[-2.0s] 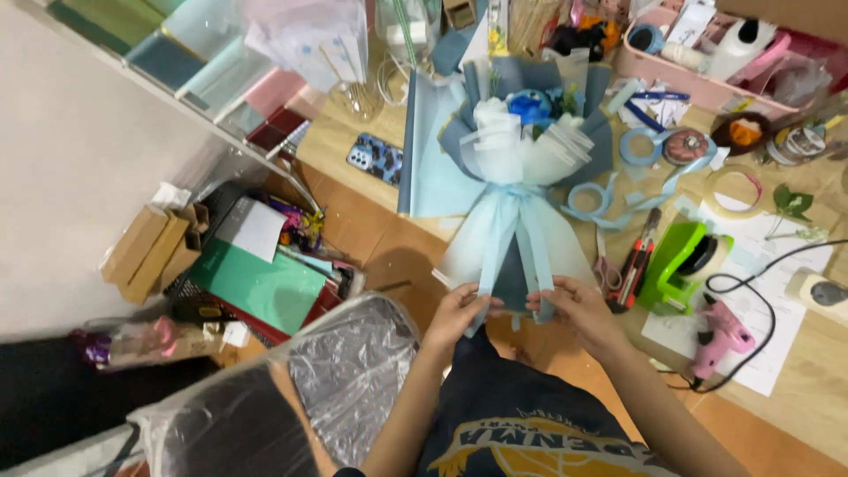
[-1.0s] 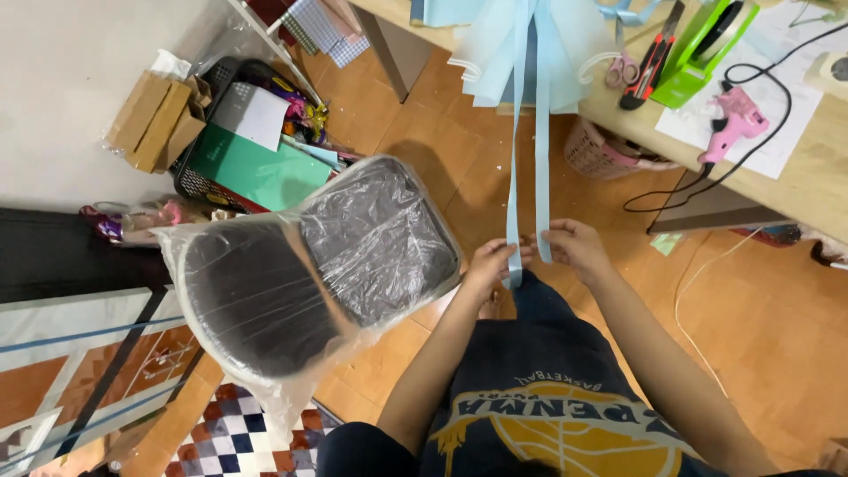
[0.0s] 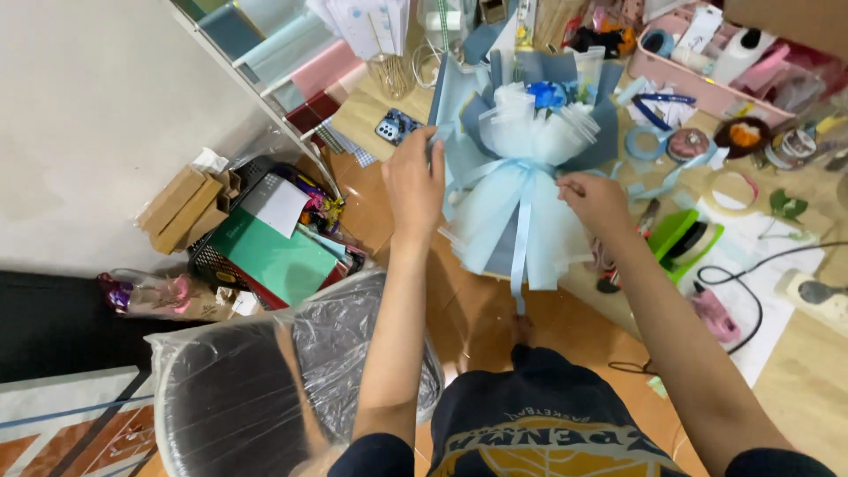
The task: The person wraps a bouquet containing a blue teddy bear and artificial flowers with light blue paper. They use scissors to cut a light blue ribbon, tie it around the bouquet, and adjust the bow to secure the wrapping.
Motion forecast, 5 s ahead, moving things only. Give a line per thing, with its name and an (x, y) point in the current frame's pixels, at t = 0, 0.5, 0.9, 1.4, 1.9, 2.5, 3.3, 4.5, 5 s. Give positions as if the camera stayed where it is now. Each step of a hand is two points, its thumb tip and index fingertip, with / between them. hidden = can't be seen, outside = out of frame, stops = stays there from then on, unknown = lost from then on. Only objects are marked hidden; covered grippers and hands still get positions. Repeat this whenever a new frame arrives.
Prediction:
long light blue ribbon: (526, 172) (521, 159) (527, 159) (522, 160) (519, 164) (519, 114) (548, 59) outside outside
left hand: (437, 142)/(438, 134) (472, 160)/(471, 150) (505, 163)/(501, 158) (451, 141)/(447, 137) (431, 112)/(434, 108) (351, 44)/(358, 45) outside outside outside
right hand: (561, 188)/(556, 182) (535, 162)/(538, 158) (546, 158)/(549, 157) (578, 162)/(578, 154) (605, 163)/(606, 167) (737, 92)/(735, 55) outside outside outside

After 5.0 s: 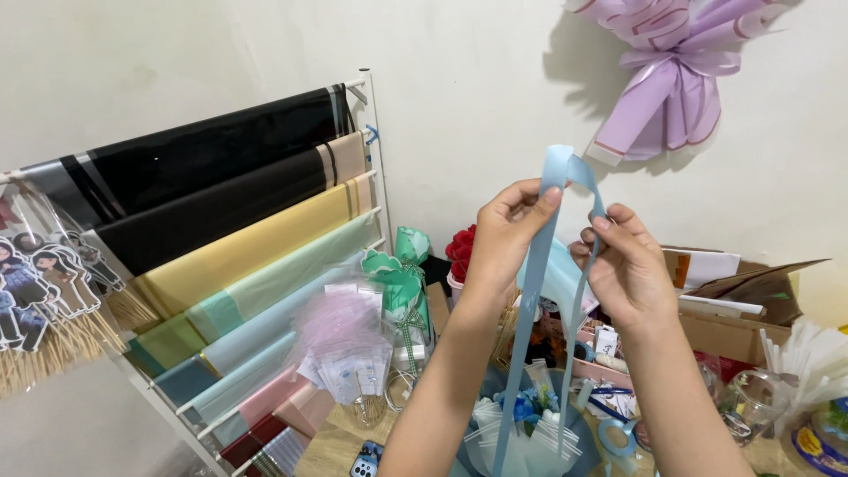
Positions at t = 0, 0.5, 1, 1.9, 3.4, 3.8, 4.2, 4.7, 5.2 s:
long light blue ribbon: (535, 272) (543, 259) (555, 242) (545, 256) (552, 259) (534, 265) (549, 314) (531, 395) (519, 470)
left hand: (560, 189)/(558, 183) (564, 182)/(563, 178) (583, 186)/(573, 172) (582, 189)/(567, 173) (579, 188)/(546, 162) (556, 203)/(539, 194) (458, 206)/(452, 209) (312, 352)/(308, 363) (279, 463)/outside
right hand: (597, 224)/(606, 210) (596, 214)/(600, 196) (600, 202)/(608, 181) (582, 192)/(596, 186) (537, 233)/(593, 208) (550, 219)/(553, 213) (600, 347)/(588, 351) unknown

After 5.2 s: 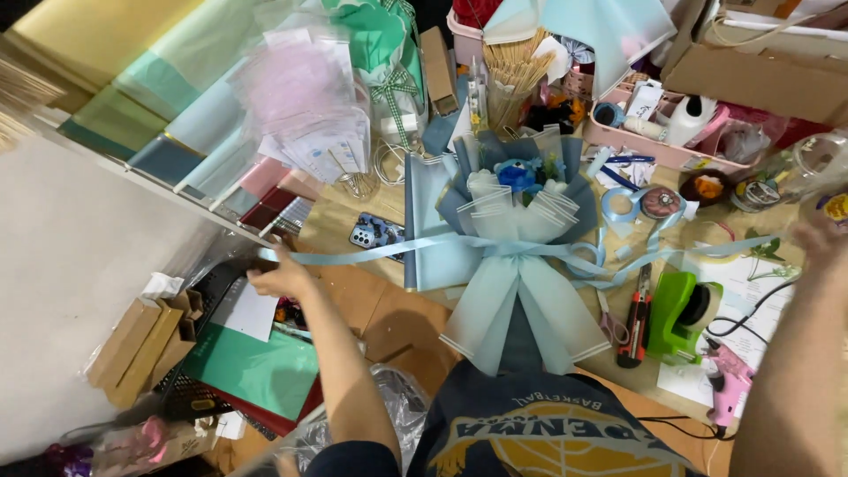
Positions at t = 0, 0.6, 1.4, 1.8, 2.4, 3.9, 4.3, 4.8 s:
left hand: (274, 243)/(249, 271) (475, 251)/(461, 245) (460, 256)/(452, 247) (489, 246)/(476, 243) (481, 244)/(475, 245) (501, 235)/(494, 240) (476, 245)/(475, 250) (488, 245)/(481, 251)
right hand: (834, 212)/(832, 210) (558, 262)/(568, 252) (581, 243)/(584, 240) (541, 254)/(545, 250) (535, 246)/(540, 248) (543, 241)/(544, 243) (547, 248)/(554, 251) (547, 254)/(550, 258)

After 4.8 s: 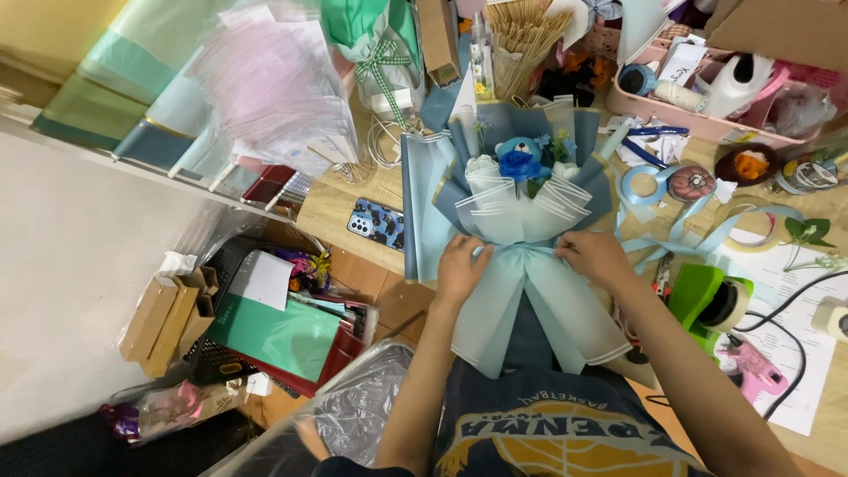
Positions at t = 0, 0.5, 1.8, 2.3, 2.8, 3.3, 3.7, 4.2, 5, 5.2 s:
long light blue ribbon: (522, 248) (522, 247) (523, 243) (532, 242) (540, 241) (527, 239) (530, 237) (527, 244) (515, 244) (513, 236)
left hand: (490, 247)/(483, 253) (502, 233)/(506, 243) (508, 244)/(485, 239) (520, 246)/(486, 238) (521, 243)/(488, 237) (518, 245)/(485, 234) (516, 246)/(484, 236) (517, 245)/(484, 235) (518, 237)/(488, 233) (516, 238)/(488, 232)
right hand: (556, 254)/(560, 257) (539, 237)/(537, 246) (566, 230)/(569, 228) (587, 236)/(595, 235) (723, 205)/(716, 205) (530, 223)/(539, 184) (552, 209)/(553, 198) (542, 241)/(555, 236) (537, 235)/(526, 241) (532, 231)/(524, 233)

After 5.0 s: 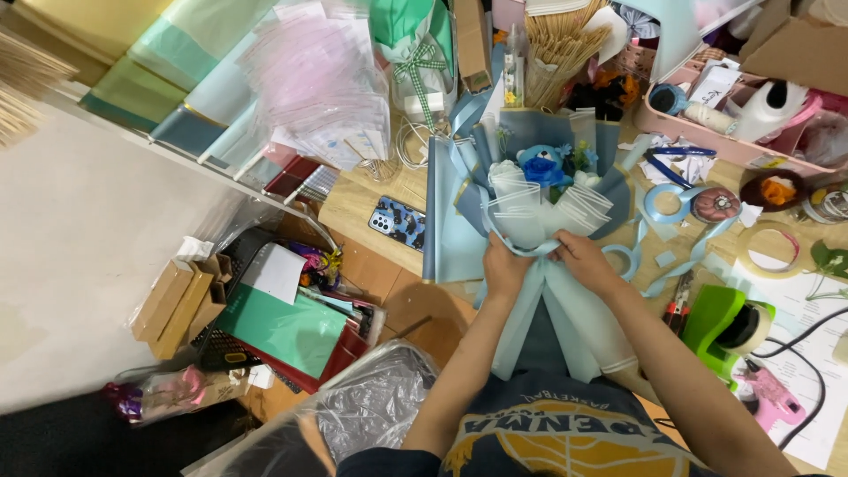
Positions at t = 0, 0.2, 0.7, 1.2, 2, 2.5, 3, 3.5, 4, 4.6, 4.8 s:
long light blue ribbon: (535, 250) (533, 243) (524, 246) (533, 252) (532, 239) (537, 239) (541, 235) stops
left hand: (539, 245)/(509, 238) (536, 245)/(509, 237) (499, 269)/(492, 264) (545, 208)/(552, 217) (542, 104)/(537, 76) (622, 149)/(636, 130) (539, 244)/(535, 234) (534, 235)/(531, 227) (539, 236)/(536, 229) (540, 232)/(539, 231) (541, 236)/(541, 234)
right hand: (559, 243)/(546, 249) (554, 239)/(545, 240) (550, 237)/(541, 238) (541, 242)/(539, 241) (537, 244)/(552, 262) (536, 243)/(542, 249) (541, 244)/(538, 242) (555, 246)/(555, 244) (557, 256)/(544, 243) (552, 256)/(545, 235) (549, 248)/(547, 235)

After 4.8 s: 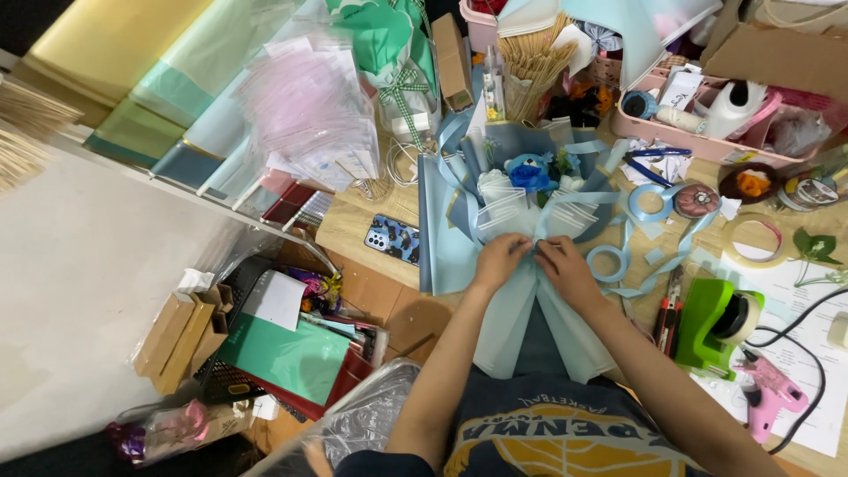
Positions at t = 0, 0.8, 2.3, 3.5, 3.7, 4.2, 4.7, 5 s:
left hand: (531, 244)/(531, 242) (501, 254)/(499, 253) (497, 255)/(494, 255) (506, 256)/(500, 261) (503, 254)/(499, 258) (507, 251)/(502, 254) (499, 254)/(494, 258) (495, 252)/(492, 258)
right hand: (540, 254)/(537, 243) (570, 244)/(573, 253) (595, 273)/(594, 271) (615, 250)/(618, 253) (700, 256)/(722, 246) (551, 254)/(553, 257) (553, 247)/(558, 255) (556, 246)/(560, 253)

